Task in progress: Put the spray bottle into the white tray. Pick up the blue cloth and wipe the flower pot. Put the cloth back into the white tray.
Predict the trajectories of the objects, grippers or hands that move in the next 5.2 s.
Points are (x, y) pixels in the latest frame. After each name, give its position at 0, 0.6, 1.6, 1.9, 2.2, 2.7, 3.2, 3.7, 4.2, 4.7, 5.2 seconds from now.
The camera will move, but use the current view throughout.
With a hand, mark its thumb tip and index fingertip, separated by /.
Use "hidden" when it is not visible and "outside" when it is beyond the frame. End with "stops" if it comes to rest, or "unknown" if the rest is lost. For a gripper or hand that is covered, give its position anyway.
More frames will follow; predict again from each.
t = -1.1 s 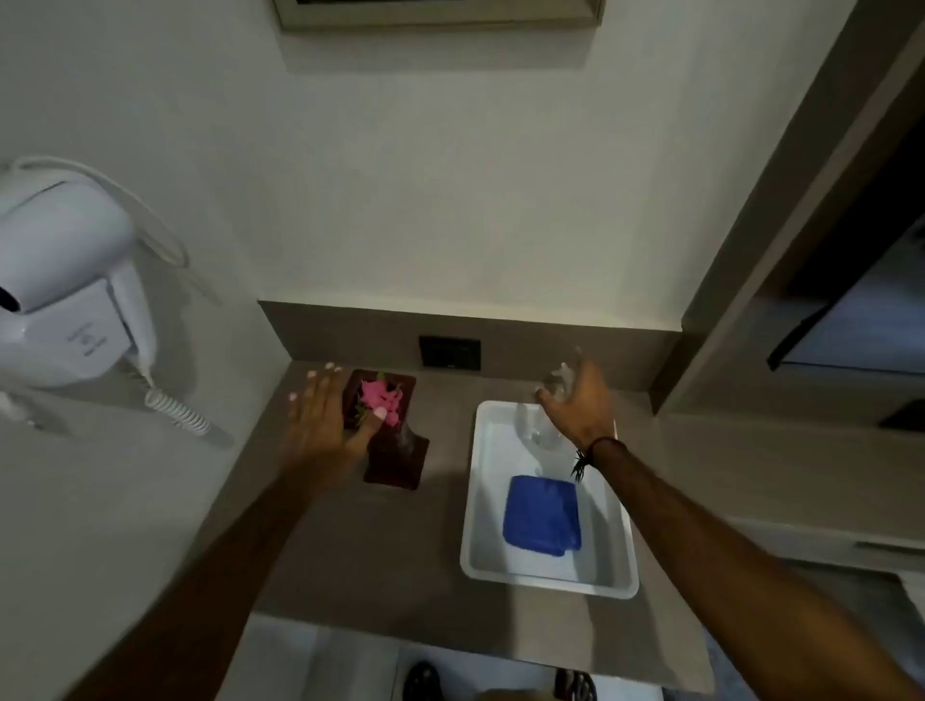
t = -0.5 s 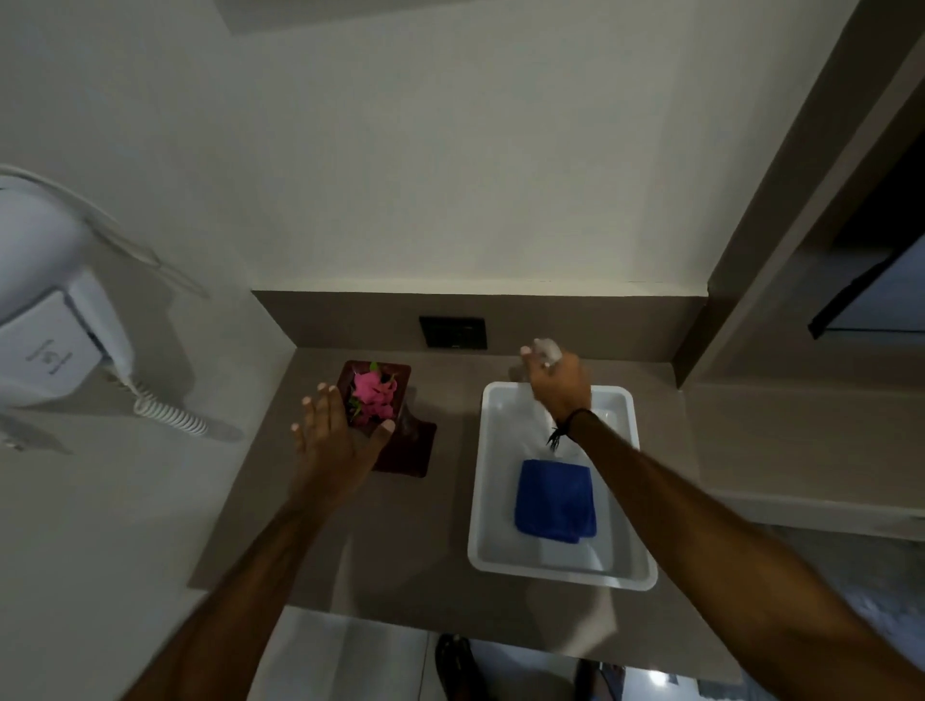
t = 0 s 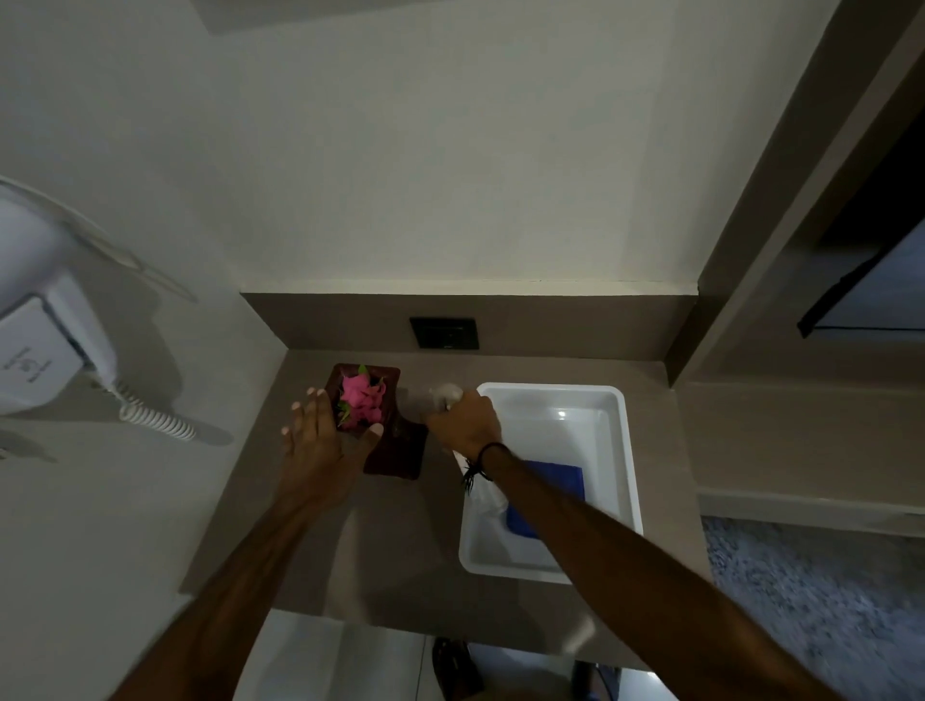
clear spray bottle: (471, 455) (550, 391) (557, 389) stops
blue cloth: (549, 494) (549, 494) (470, 436) (398, 434) (416, 420) (404, 427) (409, 441) (405, 436) (413, 437) (431, 417) (548, 495)
left hand: (373, 427)/(318, 391) (374, 428)/(318, 390) (376, 425)/(319, 388) (378, 428)/(329, 396) (379, 426)/(328, 390) (381, 422)/(330, 392) (380, 423)/(323, 387) (378, 423)/(322, 384) (380, 423)/(318, 385) (381, 404)/(337, 371) (526, 502)/(518, 473)
right hand: (428, 413)/(442, 416) (543, 356)/(543, 358) (466, 435)/(478, 425) (408, 439)/(406, 440) (422, 444)/(417, 422) (413, 431)/(410, 425) (413, 443)/(410, 442) (413, 441)/(409, 435) (417, 442)/(415, 432) (437, 408)/(439, 396) (558, 486)/(568, 470)

